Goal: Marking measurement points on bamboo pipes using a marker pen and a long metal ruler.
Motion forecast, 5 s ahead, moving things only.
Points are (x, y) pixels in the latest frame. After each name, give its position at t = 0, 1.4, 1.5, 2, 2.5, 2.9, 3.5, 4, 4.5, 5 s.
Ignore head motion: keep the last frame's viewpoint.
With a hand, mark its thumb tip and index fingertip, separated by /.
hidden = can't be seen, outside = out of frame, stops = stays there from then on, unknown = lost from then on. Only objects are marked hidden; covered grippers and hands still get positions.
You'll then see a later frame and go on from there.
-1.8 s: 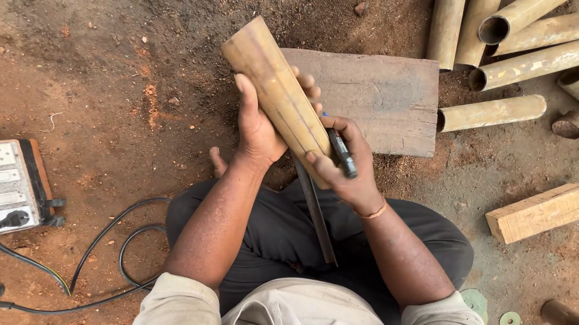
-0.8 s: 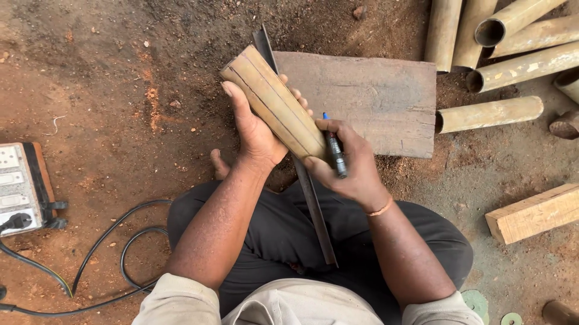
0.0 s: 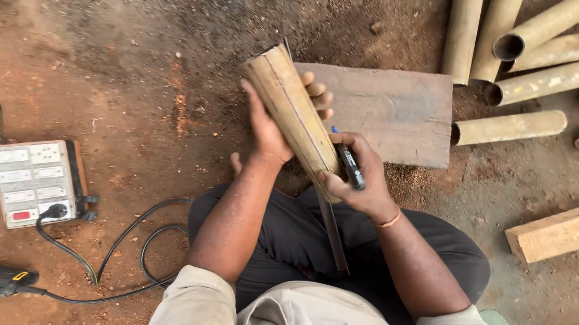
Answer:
bamboo-colored pipe with lengthwise lines: (294, 119) hidden hidden (158, 79) stops
bamboo-colored pipe with rusty interior: (508, 127) (508, 127) (536, 122) (567, 124) outside outside (422, 33) (262, 49) (393, 147) (400, 173)
black permanent marker with blue tip: (349, 162) outside (550, 133) outside outside (574, 104) (454, 80) (418, 185) outside outside
left hand: (235, 88)/(306, 79) (253, 100)/(230, 64) (313, 121)/(275, 65) (340, 100)/(306, 70) (336, 93)/(304, 63) (341, 94)/(311, 64) (373, 121)/(360, 64) (288, 87)/(289, 28) (418, 171)/(413, 123) (410, 218)/(439, 189)
right hand: (320, 178)/(331, 140) (554, 112)/outside (534, 109)/(576, 126) (556, 118)/(566, 123) outside (533, 87)/outside (406, 92)/(457, 37) (389, 172)/(404, 147) (513, 322)/(554, 295) (434, 276)/(463, 290)

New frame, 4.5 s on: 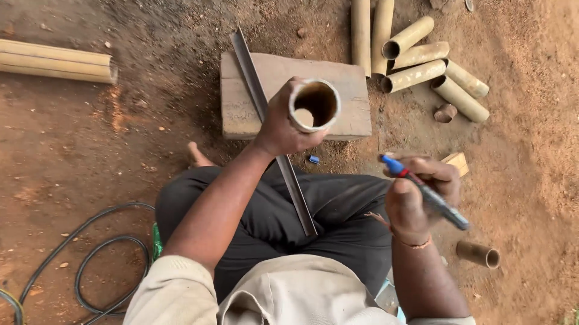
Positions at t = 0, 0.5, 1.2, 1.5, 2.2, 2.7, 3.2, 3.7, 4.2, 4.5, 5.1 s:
bamboo-colored pipe with rusty interior: (309, 110) (317, 132) (320, 124) (316, 128) (318, 126) (318, 123) (320, 97) (319, 92) (320, 91) (315, 84) (152, 71)
black permanent marker with blue tip: (425, 191) (384, 221) (378, 212) (375, 214) (359, 209) (362, 208) (350, 153) (346, 144) (348, 145) (373, 160) (279, 178)
left hand: (327, 131)/(317, 93) (330, 170)/(344, 136) (333, 160)/(341, 122) (339, 165)/(344, 134) (333, 170)/(347, 137) (340, 162)/(345, 129) (331, 122)/(332, 82) (332, 120)/(331, 75) (331, 119)/(330, 71) (327, 112)/(316, 77) (162, 64)/(142, 43)
right hand: (406, 187)/(417, 165) (357, 198)/(376, 197) (349, 193)/(366, 192) (346, 193)/(364, 193) (333, 185)/(349, 189) (337, 182)/(350, 184) (331, 131)/(348, 132) (324, 122)/(343, 124) (327, 121)/(344, 126) (351, 148)/(367, 138) (277, 169)/(278, 158)

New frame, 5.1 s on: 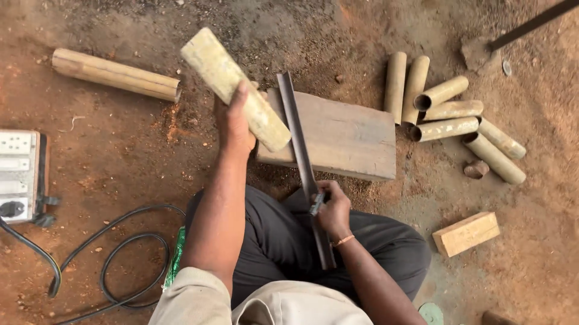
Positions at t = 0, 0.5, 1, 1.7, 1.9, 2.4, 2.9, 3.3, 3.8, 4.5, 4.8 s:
bamboo-colored pipe with rusty interior: (235, 88) (368, 128) (377, 126) (382, 111) (382, 111) (375, 116) (374, 113) (372, 114) (358, 118) stops
black permanent marker with blue tip: (318, 203) (440, 213) (417, 165) (421, 143) (421, 143) (429, 145) (421, 144) (418, 145) (409, 152) (406, 145) (405, 147)
left hand: (246, 84)/(232, 66) (369, 156)/(371, 110) (385, 146)/(378, 103) (390, 140)/(382, 96) (390, 140)/(382, 96) (377, 138)/(377, 98) (370, 140)/(375, 99) (370, 140)/(375, 101) (361, 131)/(364, 100) (365, 134)/(364, 103) (366, 133)/(365, 102)
right hand: (317, 194)/(320, 183) (418, 194)/(419, 178) (396, 140)/(417, 143) (399, 126)/(421, 122) (398, 128)/(419, 123) (407, 131)/(428, 126) (397, 131)/(418, 124) (395, 129)/(415, 126) (384, 139)/(406, 132) (380, 132)/(403, 128) (381, 130)/(401, 128)

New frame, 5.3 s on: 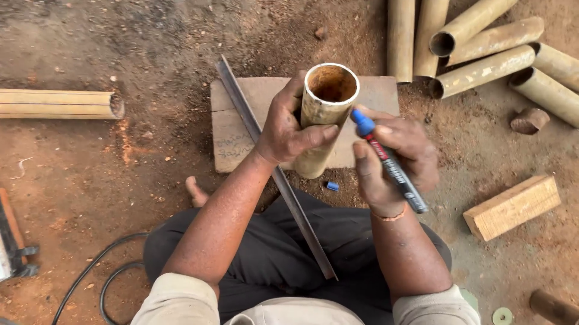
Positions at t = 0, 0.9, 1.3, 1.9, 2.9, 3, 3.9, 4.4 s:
black permanent marker with blue tip: (389, 161) (376, 159) (391, 160) (378, 157) (384, 149) (385, 148) (362, 158) (363, 158)
left hand: (331, 132)/(326, 82) (333, 132)/(333, 78) (342, 138)/(327, 79) (332, 131)/(327, 84) (333, 129)/(326, 78) (328, 130)/(327, 75) (341, 133)/(317, 65) (341, 134)/(322, 65)
right hand: (358, 143)/(385, 132) (346, 135)/(367, 129) (362, 143)/(389, 130) (348, 141)/(374, 130) (356, 136)/(384, 123) (360, 135)/(386, 123) (338, 142)/(357, 132) (337, 141)/(358, 134)

